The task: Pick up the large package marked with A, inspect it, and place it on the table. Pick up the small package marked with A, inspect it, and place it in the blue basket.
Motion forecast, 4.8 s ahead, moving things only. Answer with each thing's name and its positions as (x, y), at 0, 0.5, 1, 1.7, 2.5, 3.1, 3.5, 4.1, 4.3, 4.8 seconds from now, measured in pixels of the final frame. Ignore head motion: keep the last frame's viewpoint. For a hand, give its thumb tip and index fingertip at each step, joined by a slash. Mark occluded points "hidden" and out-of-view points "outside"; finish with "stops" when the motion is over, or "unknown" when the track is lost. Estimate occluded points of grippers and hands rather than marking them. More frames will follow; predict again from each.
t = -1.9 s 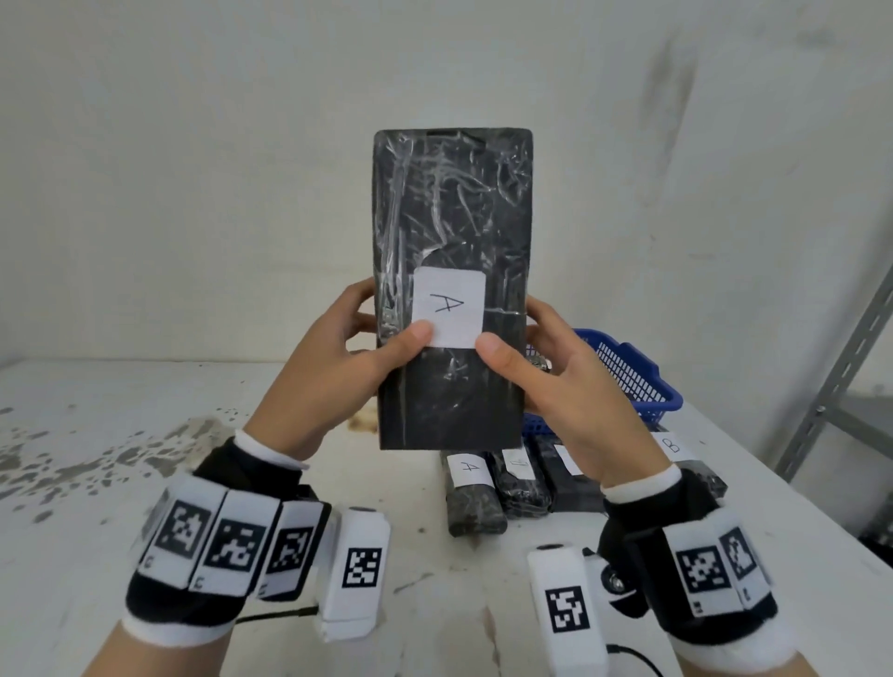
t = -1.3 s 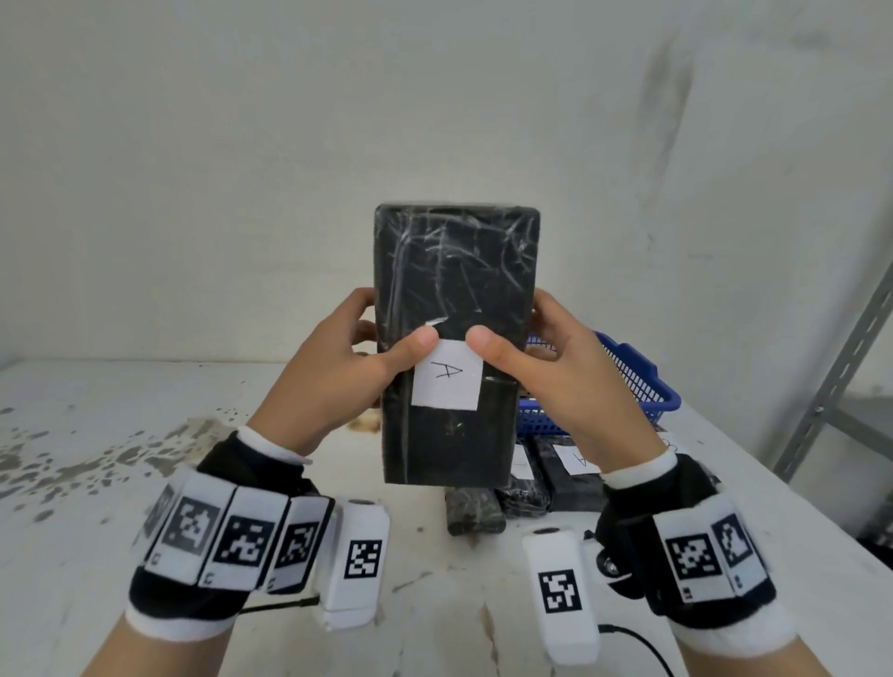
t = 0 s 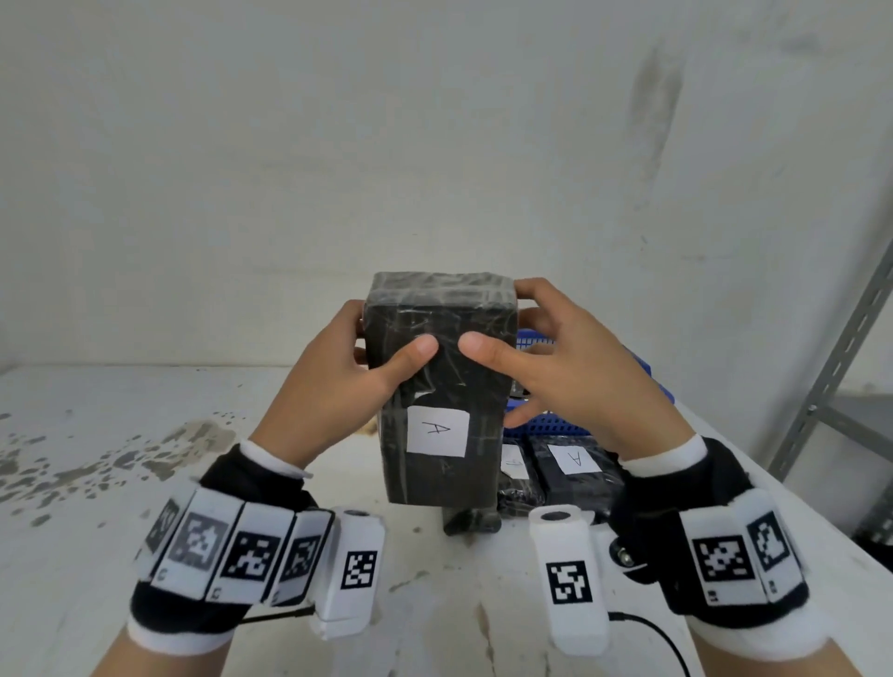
large black wrapped package labeled A: (441, 388) (436, 367) (443, 365) (438, 320) (642, 604) (644, 581) (570, 525) stops
small black wrapped package labeled A: hidden hidden hidden (408, 394) (408, 394) (408, 394) (408, 394) (393, 382) (393, 384) (377, 375)
left hand: (448, 316)/(412, 304) (413, 301)/(421, 290) (440, 313)/(426, 286) (397, 289)/(337, 261) (548, 579)/(519, 622) (547, 555)/(534, 578) (410, 457)/(419, 461) (312, 436)/(318, 438) (314, 443)/(316, 447) (318, 412)/(318, 426)
right hand: (463, 334)/(481, 291) (472, 310)/(466, 294) (468, 296)/(469, 300) (562, 366)/(622, 296) (714, 537)/(708, 550) (710, 532)/(715, 526) (559, 420)/(548, 424) (386, 390)/(406, 378) (395, 390)/(411, 372) (374, 382)/(394, 381)

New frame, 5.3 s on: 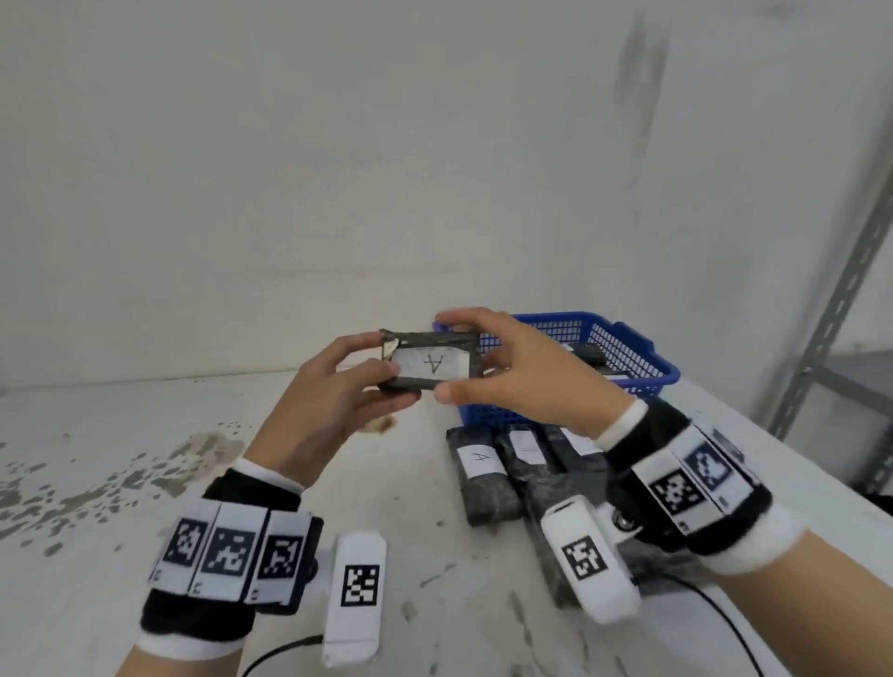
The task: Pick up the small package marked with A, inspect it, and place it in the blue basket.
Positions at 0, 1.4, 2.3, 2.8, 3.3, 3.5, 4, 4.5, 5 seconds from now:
small black wrapped package labeled A: (431, 360) (500, 356) (487, 356) (480, 352) (480, 364) (478, 367) (474, 366) (477, 350) (480, 359)
left hand: (393, 360)/(395, 342) (478, 337)/(478, 325) (472, 334)/(475, 329) (464, 348)/(464, 320) (464, 343)/(468, 338) (461, 338)/(464, 341) (452, 344)/(460, 353) (472, 352)/(462, 325) (471, 348)/(471, 306)
right hand: (430, 389)/(429, 320) (526, 335)/(504, 307) (500, 345)/(490, 330) (498, 350)/(489, 314) (490, 353)/(481, 330) (494, 348)/(485, 336) (498, 343)/(478, 338) (502, 330)/(488, 318) (493, 341)/(485, 329)

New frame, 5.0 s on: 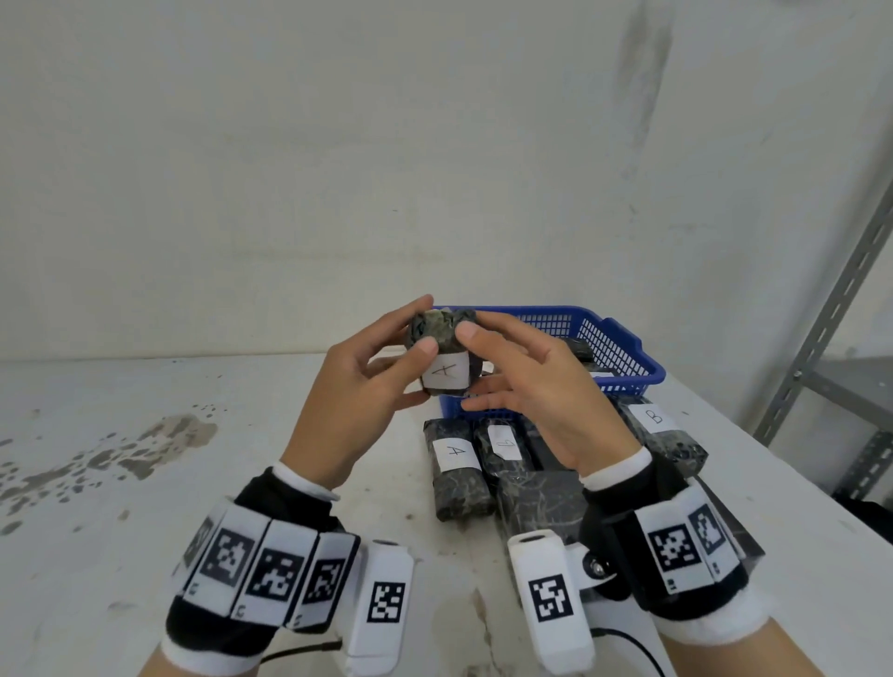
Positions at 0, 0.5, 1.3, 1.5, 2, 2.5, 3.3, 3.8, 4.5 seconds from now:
small black wrapped package labeled A: (445, 352) (448, 348) (436, 370) (438, 376) (438, 362) (436, 359) (445, 357) (441, 366) (465, 286)
left hand: (433, 340)/(437, 296) (425, 321)/(448, 337) (430, 346)/(427, 318) (433, 344)/(431, 317) (421, 344)/(436, 324) (423, 343)/(412, 309) (434, 343)/(436, 297) (423, 333)/(433, 329) (442, 281)/(436, 273)
right hand: (458, 334)/(452, 320) (456, 351)/(448, 333) (442, 348)/(440, 312) (444, 343)/(441, 317) (451, 347)/(437, 323) (448, 355)/(443, 310) (453, 343)/(455, 304) (455, 343)/(440, 330) (484, 279)/(487, 259)

